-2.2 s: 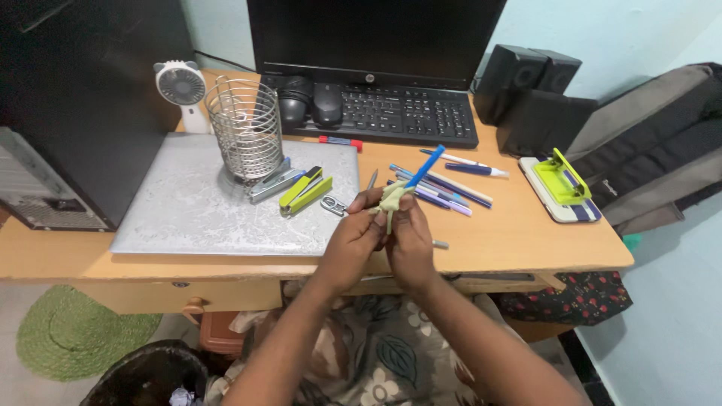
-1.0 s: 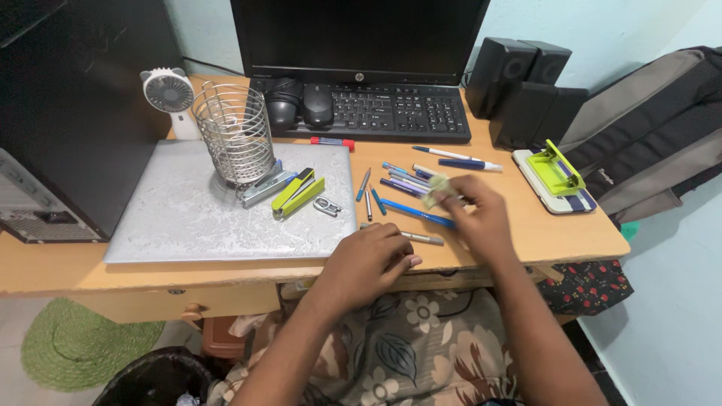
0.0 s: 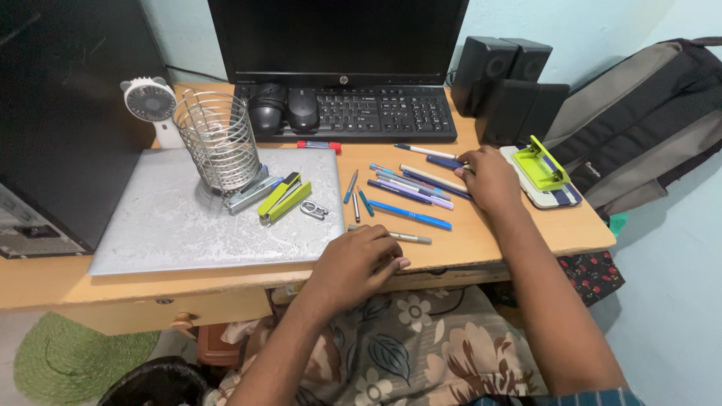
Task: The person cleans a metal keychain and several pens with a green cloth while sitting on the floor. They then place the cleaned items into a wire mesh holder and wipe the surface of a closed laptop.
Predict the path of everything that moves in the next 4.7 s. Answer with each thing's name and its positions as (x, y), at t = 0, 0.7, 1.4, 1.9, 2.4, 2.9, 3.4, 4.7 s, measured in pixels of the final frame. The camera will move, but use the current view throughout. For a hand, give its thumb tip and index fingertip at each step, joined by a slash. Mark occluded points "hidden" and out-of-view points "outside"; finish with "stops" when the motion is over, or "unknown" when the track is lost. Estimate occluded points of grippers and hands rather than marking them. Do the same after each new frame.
green cloth: hidden (417, 236) (360, 229) (368, 231) (363, 217) (359, 217) (357, 181) (353, 196)
dark blue pen with white cap: (450, 164) (363, 217) (344, 211) (350, 201) (347, 201) (344, 197) (351, 208) (341, 201)
left hand: (405, 264)/(390, 259) (368, 218)/(374, 206) (356, 202)/(362, 181) (360, 213)/(352, 172) (359, 210)/(351, 171) (356, 210)/(347, 170) (358, 217)/(355, 178) (351, 204)/(352, 180)
right hand: (456, 172)/(460, 162) (394, 228)/(391, 216) (375, 242)/(366, 227) (377, 237)/(373, 222) (371, 225)/(367, 212) (372, 231)/(362, 215) (374, 195)/(363, 179) (375, 220)/(366, 190)

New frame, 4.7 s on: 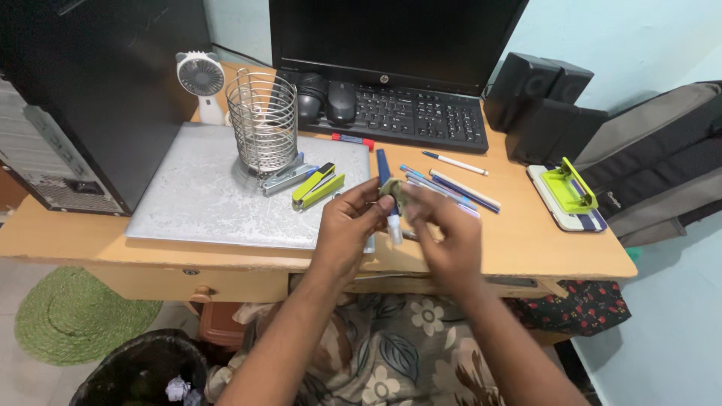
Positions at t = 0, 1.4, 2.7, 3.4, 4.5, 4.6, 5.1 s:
green cloth: (395, 192) hidden (479, 215) (497, 206) (479, 205) (483, 197) (487, 195)
dark blue pen with white cap: (388, 194) (402, 209) (450, 211) (443, 213) stops
beige pen: (465, 187) (465, 187) (465, 187) (473, 195) (431, 208) (429, 215) (407, 211)
left hand: (389, 200)/(391, 177) (408, 211)/(412, 183) (409, 251)/(407, 237) (410, 248)/(404, 235) (399, 214)/(400, 200) (396, 219)/(399, 205) (383, 211)/(386, 197)
right hand: (413, 218)/(408, 188) (416, 192)/(397, 224) (460, 212)/(458, 202) (470, 206)/(483, 200) (488, 186)/(475, 198) (486, 178)/(478, 171) (423, 217)/(430, 211)

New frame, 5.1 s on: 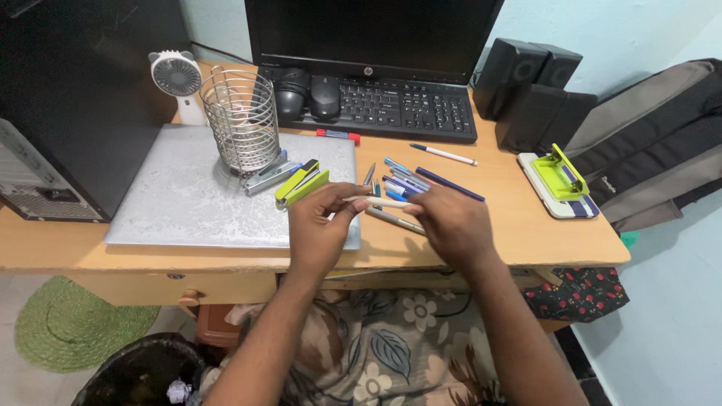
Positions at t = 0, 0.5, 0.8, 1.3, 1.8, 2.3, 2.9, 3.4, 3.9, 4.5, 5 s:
green cloth: (471, 181) (474, 179) (477, 178) (489, 175) (493, 173) (484, 181) (485, 181) (486, 183) (484, 185) (487, 181) (486, 175)
beige pen: (386, 203) (444, 172) (432, 175) (426, 181) stops
wire pen holder: (244, 122) (244, 122) (244, 122) (244, 122) (244, 122) (244, 122) (241, 115) (246, 114) (237, 127) (233, 127) (296, 145)
left hand: (364, 203)/(366, 189) (332, 183)/(334, 170) (261, 158)/(259, 150) (262, 168)/(194, 117) (292, 177)/(271, 172) (306, 192)/(289, 178) (263, 174)/(229, 119) (261, 172)/(235, 132) (240, 156)/(232, 153) (264, 159)/(239, 124) (311, 178)/(298, 182)
right hand: (405, 207)/(412, 201) (479, 184)/(465, 171) (488, 188)/(469, 163) (484, 163)/(486, 162) (484, 166)/(481, 159) (487, 185)/(472, 163) (472, 175)/(468, 163) (472, 176)/(469, 166) (470, 178)/(468, 168) (468, 173)/(484, 173) (490, 179)/(494, 166)

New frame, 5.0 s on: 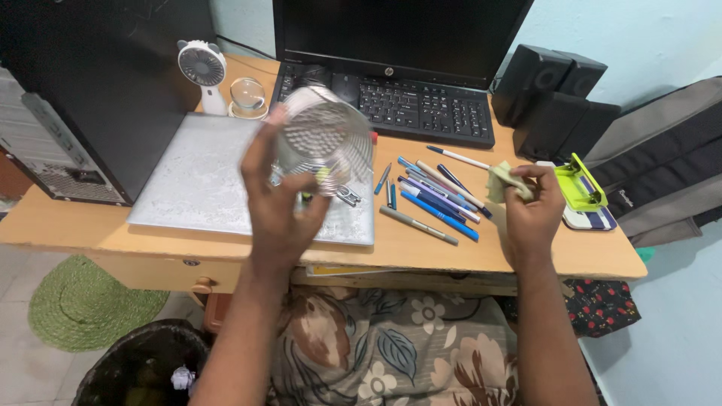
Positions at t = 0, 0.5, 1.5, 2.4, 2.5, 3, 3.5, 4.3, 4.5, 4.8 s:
green cloth: (507, 183) (455, 162) (453, 172) (450, 206) (457, 205) (505, 184) (478, 188) stops
wire pen holder: (322, 141) (418, 189) (414, 199) (394, 200) (400, 203) (283, 144) (256, 153) (265, 160) (269, 159) (272, 160)
lime green stapler: (324, 181) (324, 181) (324, 181) (324, 181) (324, 181) (324, 181) (324, 181) (356, 135) (327, 155) (260, 178)
left hand: (333, 175)/(322, 177) (411, 225)/(394, 227) (425, 251)/(407, 174) (403, 245)/(376, 154) (411, 252)/(380, 159) (325, 183)/(243, 108) (288, 194)/(232, 105) (288, 198)/(250, 116) (299, 194)/(256, 113) (295, 200)/(248, 115)
right hand: (509, 187)/(515, 174) (464, 183)/(455, 160) (463, 181)/(443, 159) (450, 228)/(448, 171) (455, 227)/(453, 171) (509, 190)/(504, 171) (393, 185)/(374, 165) (370, 145)/(375, 120) (359, 164)/(373, 140) (321, 150)/(316, 137)

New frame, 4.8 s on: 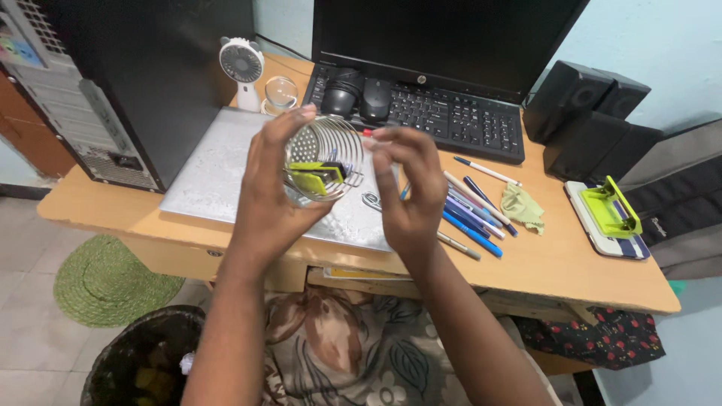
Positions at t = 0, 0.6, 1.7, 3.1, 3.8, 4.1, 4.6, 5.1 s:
wire pen holder: (323, 159) (311, 159) (339, 172) (328, 157) (331, 159) (340, 170) (350, 170) (353, 170)
lime green stapler: (315, 176) (301, 173) (329, 194) (321, 176) (321, 176) (329, 183) (338, 182) (344, 182)
silver and blue staplers: (346, 173) (363, 179) (328, 178) (347, 166) (347, 170) (354, 184) (358, 194) (364, 192)
red-capped glue stick: (369, 133) (369, 133) (369, 133) (369, 133) (395, 138) (412, 144) (413, 163) (365, 157)
left hand: (340, 200)/(309, 114) (331, 196)/(304, 114) (350, 216)/(347, 135) (341, 201)/(321, 157) (336, 200)/(326, 131) (345, 215)/(349, 136) (358, 215)/(352, 131) (354, 215)/(365, 133)
right hand: (373, 154)/(369, 141) (355, 192)/(352, 163) (403, 173)/(402, 160) (381, 232)/(382, 199) (415, 165)/(406, 144) (421, 158)/(423, 147) (408, 184)/(414, 174) (391, 175)/(378, 151)

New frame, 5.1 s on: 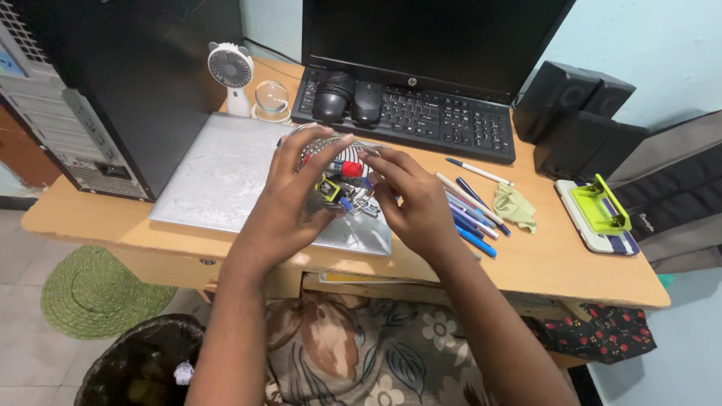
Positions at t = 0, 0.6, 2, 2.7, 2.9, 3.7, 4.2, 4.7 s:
beige pen: (468, 198) (455, 188) (479, 143) (375, 177) (381, 176) (377, 174) (370, 172) (353, 167)
wire pen holder: (338, 176) (349, 178) (355, 181) (347, 181) (353, 185) (352, 176) (355, 182) (345, 173)
silver and blue staplers: (350, 198) (343, 203) (357, 203) (349, 210) (353, 213) (358, 203) (363, 207) (350, 193)
red-capped glue stick: (343, 168) (349, 172) (356, 179) (341, 188) (347, 190) (356, 186) (360, 190) (351, 181)
pen with light blue cap: (442, 188) (442, 188) (482, 127) (333, 153) (345, 159) (366, 172) (363, 181) (357, 180)
left hand: (342, 222)/(349, 139) (360, 217)/(345, 143) (367, 222)/(353, 145) (364, 226)/(327, 131) (369, 232)/(343, 129) (366, 224)/(345, 130) (368, 233)/(359, 143) (358, 215)/(346, 155)
right hand: (378, 180)/(364, 157) (455, 190)/(458, 174) (457, 149)/(463, 137) (346, 173)/(366, 121) (350, 170)/(365, 114) (390, 165)/(391, 145) (396, 165)/(393, 149) (440, 233)/(443, 211)

